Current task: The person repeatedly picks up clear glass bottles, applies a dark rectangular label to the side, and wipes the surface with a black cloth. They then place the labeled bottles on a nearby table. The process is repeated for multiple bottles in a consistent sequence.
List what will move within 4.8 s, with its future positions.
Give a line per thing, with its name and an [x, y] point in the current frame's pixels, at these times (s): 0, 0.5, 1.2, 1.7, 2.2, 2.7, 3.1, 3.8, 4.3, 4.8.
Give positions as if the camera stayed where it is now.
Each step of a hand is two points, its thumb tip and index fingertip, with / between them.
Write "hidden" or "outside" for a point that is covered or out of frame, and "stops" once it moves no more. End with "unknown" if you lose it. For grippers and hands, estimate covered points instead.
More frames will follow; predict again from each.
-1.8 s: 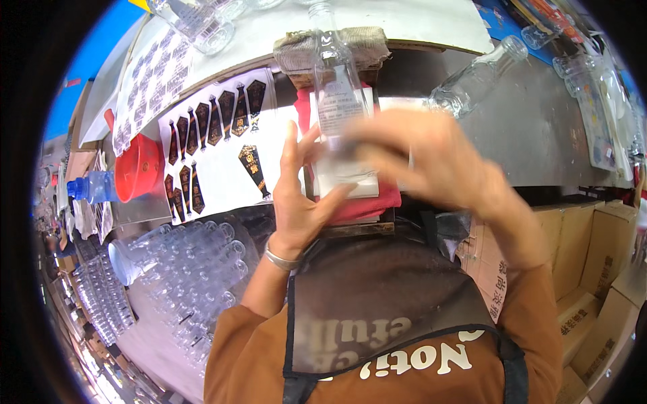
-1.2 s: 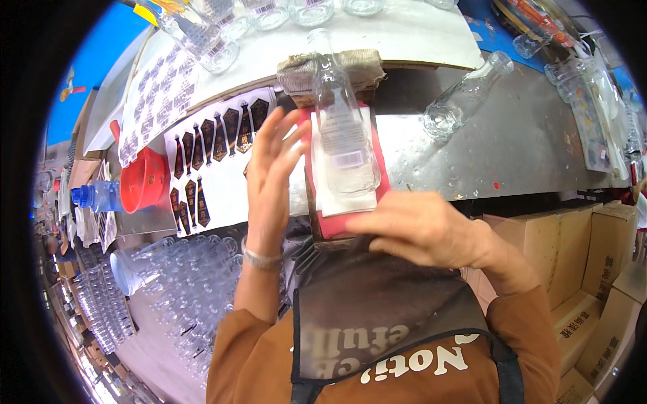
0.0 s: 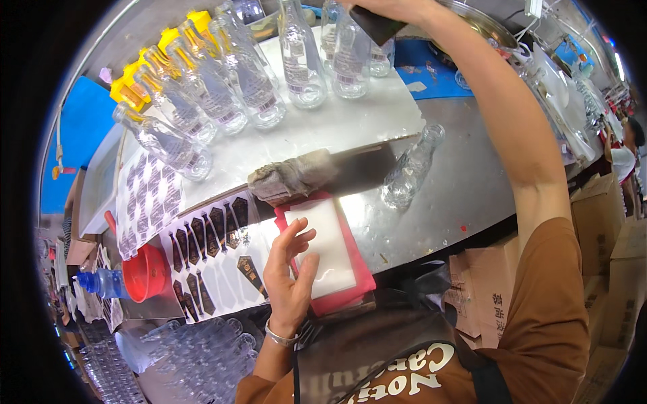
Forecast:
clear glass bottle: [351, 56] [347, 103] stops
clear glass bottle: [410, 170] [419, 174] [314, 218] [317, 218] [310, 223] stops
flat black wiping pad: [376, 25] [452, 198] [382, 288] [384, 294] [386, 301] [378, 307] [366, 283] [374, 264] [370, 280] [365, 278]
black and gold tie-shaped label: [250, 274] [250, 274] [250, 274] [250, 274] [250, 286] [267, 274] [314, 272] [319, 233] stops
left hand: [313, 257]/[298, 222] [325, 256]/[313, 224] [319, 252]/[280, 219] [305, 273]/[274, 246] [237, 298]/[250, 277] [253, 323]/[269, 260] [278, 327]/[285, 249] [309, 229]/[291, 192] [315, 235]/[300, 198] [315, 232]/[296, 194]
right hand: outside [420, 150]/[424, 128] [349, 249]/[342, 223] [360, 258]/[353, 228] [364, 269]/[359, 249] [337, 276]/[338, 272] [330, 257]/[328, 253] [334, 225]/[336, 190] [333, 253]/[333, 206] [328, 243]/[330, 206]

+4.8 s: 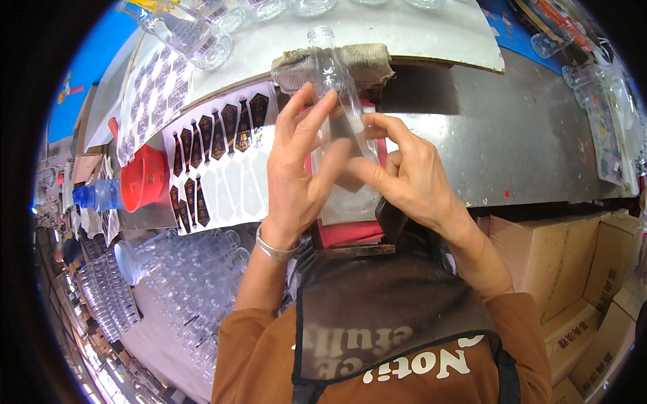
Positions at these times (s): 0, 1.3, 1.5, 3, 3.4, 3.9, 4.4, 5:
flat black wiping pad: [391, 217] [400, 219] [409, 210] [428, 254] [387, 79] [356, 50] [349, 79] [376, 237]
black and gold tie-shaped label: [346, 149] [344, 134] [344, 136] [351, 148] [354, 149] [354, 148] [353, 148] [347, 147]
left hand: [342, 144]/[328, 92] [332, 165]/[318, 127] [332, 165]/[314, 126] [346, 139]/[317, 79] [352, 141]/[305, 78] [352, 142]/[304, 80] [354, 150]/[290, 85] [354, 206]/[297, 135]
right hand: [356, 162]/[367, 118] [362, 160]/[362, 129] [388, 135]/[365, 132] [429, 270]/[411, 245] [387, 73]/[374, 42] [352, 50]/[333, 24] [338, 73]/[308, 55] [367, 220]/[347, 213]

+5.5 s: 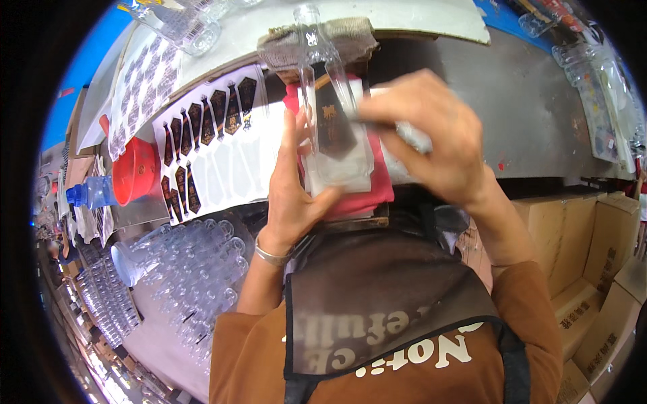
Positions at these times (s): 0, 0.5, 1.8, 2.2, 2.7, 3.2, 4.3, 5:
clear glass bottle: [329, 106] [335, 104] [335, 109] [336, 107] [343, 106] [344, 108] [335, 104] [334, 104]
flat black wiping pad: [389, 126] [382, 37] [386, 107] [384, 107] [385, 104] [385, 104] [380, 114] [347, 22]
black and gold tie-shaped label: [332, 119] [343, 121] [340, 119] [341, 117] [351, 116] [352, 117] [339, 116] [341, 113]
left hand: [338, 180]/[288, 107] [321, 108]/[297, 84] [296, 61]/[330, 72] [302, 59]/[333, 73] [327, 88]/[321, 64] [335, 93]/[321, 66] [307, 62]/[319, 61] [299, 94]/[282, 71]
right hand: [381, 131]/[372, 115] [395, 21]/[375, 14] [330, 53]/[343, 87] [323, 50]/[345, 83] [319, 59]/[346, 78] [317, 58]/[351, 77] [325, 67]/[339, 79] [332, 24]/[336, 2]

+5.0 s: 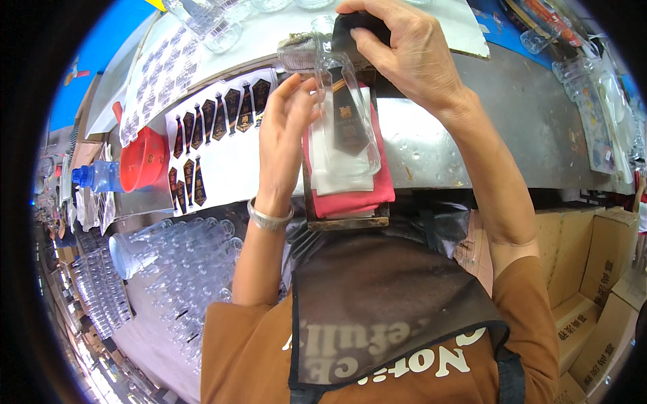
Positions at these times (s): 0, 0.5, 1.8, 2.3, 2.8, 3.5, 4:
flat black wiping pad: [359, 32] [358, 37] [413, 194] [406, 210] [429, 196] [408, 190] [393, 187]
left hand: [311, 95]/[296, 75] [356, 179]/[300, 108] [354, 168]/[295, 104] [352, 184]/[319, 125] [202, 95]/[177, 81] [333, 129]/[339, 113] [343, 142]/[337, 97]
right hand: [346, 33]/[351, 14] [359, 38]/[352, 21] [384, 133]/[364, 140] [384, 165]/[383, 136] [415, 151]/[414, 132] [359, 176]/[368, 122] [366, 175]/[370, 121]

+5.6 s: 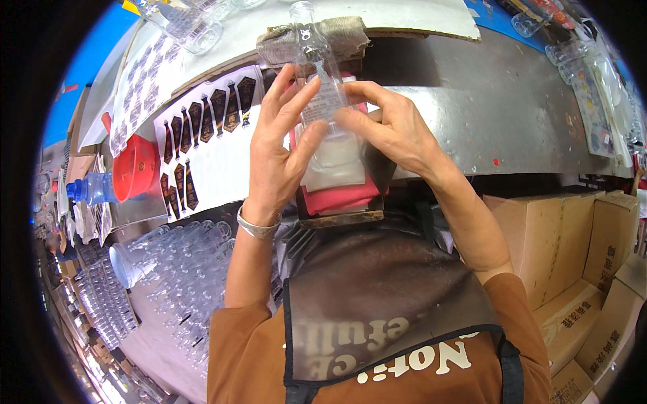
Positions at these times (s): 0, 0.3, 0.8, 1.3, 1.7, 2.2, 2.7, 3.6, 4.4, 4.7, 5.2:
clear glass bottle: [323, 96] [322, 97] [321, 97] [320, 97] [325, 96] [331, 82] [332, 93] [328, 93] [383, 113] outside outside
flat black wiping pad: [380, 167] [380, 166] [378, 165] [381, 164] [367, 94] [357, 59] [344, 18] [341, 21] [463, 142] outside outside
clear label with text and barcode: [323, 105] [321, 107] [321, 107] [321, 107] [326, 106] [337, 91] [337, 105] [329, 108] [377, 123] outside outside
left hand: [323, 125]/[318, 81] [322, 127]/[313, 81] [325, 127]/[314, 81] [325, 127]/[315, 82] [326, 128]/[317, 81] [352, 174]/[271, 103] [346, 172]/[259, 110] [288, 148]/[251, 100] [356, 163]/[300, 80] [336, 150]/[301, 85] [346, 114]/[328, 67]
right hand: [340, 117]/[341, 92] [339, 116]/[340, 93] [340, 117]/[341, 94] [342, 114]/[340, 93] [373, 80]/[367, 63] [327, 141]/[315, 135] [335, 61]/[326, 45] [336, 52]/[326, 33] [406, 38]/[407, 22] unknown

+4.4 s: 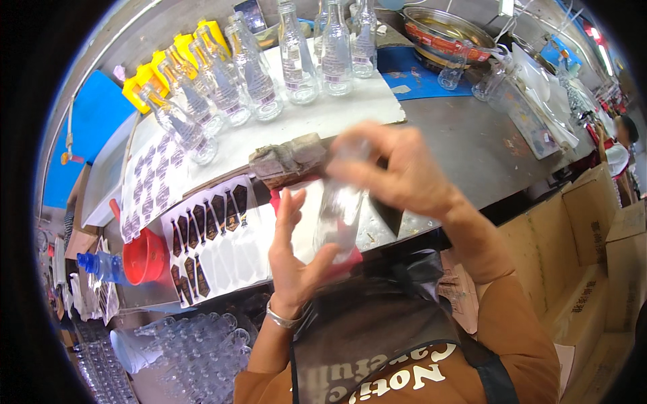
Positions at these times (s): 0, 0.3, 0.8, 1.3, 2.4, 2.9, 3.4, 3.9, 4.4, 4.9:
clear glass bottle: [342, 202] [383, 64] [370, 64] stops
clear glass bottle: [454, 69] [454, 69] [454, 69] [460, 75] [352, 190] [320, 202] [301, 212] [306, 205] [303, 197] [301, 200]
clear glass bottle: [497, 85] [497, 85] [497, 85] [497, 85] [504, 98] [488, 102] [461, 153] [411, 160] stops
clear glass bottle: [486, 81] [486, 81] [486, 81] [486, 81] [486, 81] [485, 84] [435, 140] [389, 144] [389, 138] [389, 138]
flat black wiping pad: [387, 207] [421, 54] [431, 49] [464, 97] [514, 98] [506, 90] [496, 139] [444, 147] [451, 173] hidden
clear label with text and barcode: [341, 210] [380, 81] [371, 75] stops
left hand: [331, 240]/[284, 188] [317, 235]/[285, 191] [319, 208]/[301, 175] [355, 193]/[349, 160] [389, 216]/[357, 174] [364, 220]/[322, 175] [307, 220]/[284, 197] [330, 259]/[283, 206] [315, 254]/[291, 211] [320, 258]/[290, 215]
right hand: [338, 158]/[340, 141] [383, 10]/[392, 15] [421, 10]/[427, 4] [459, 67]/[464, 63] [515, 73]/[522, 73] [497, 62]/[505, 62] [458, 97]/[459, 87] [401, 113]/[400, 90] [424, 130]/[428, 94] [337, 248]/[330, 207]

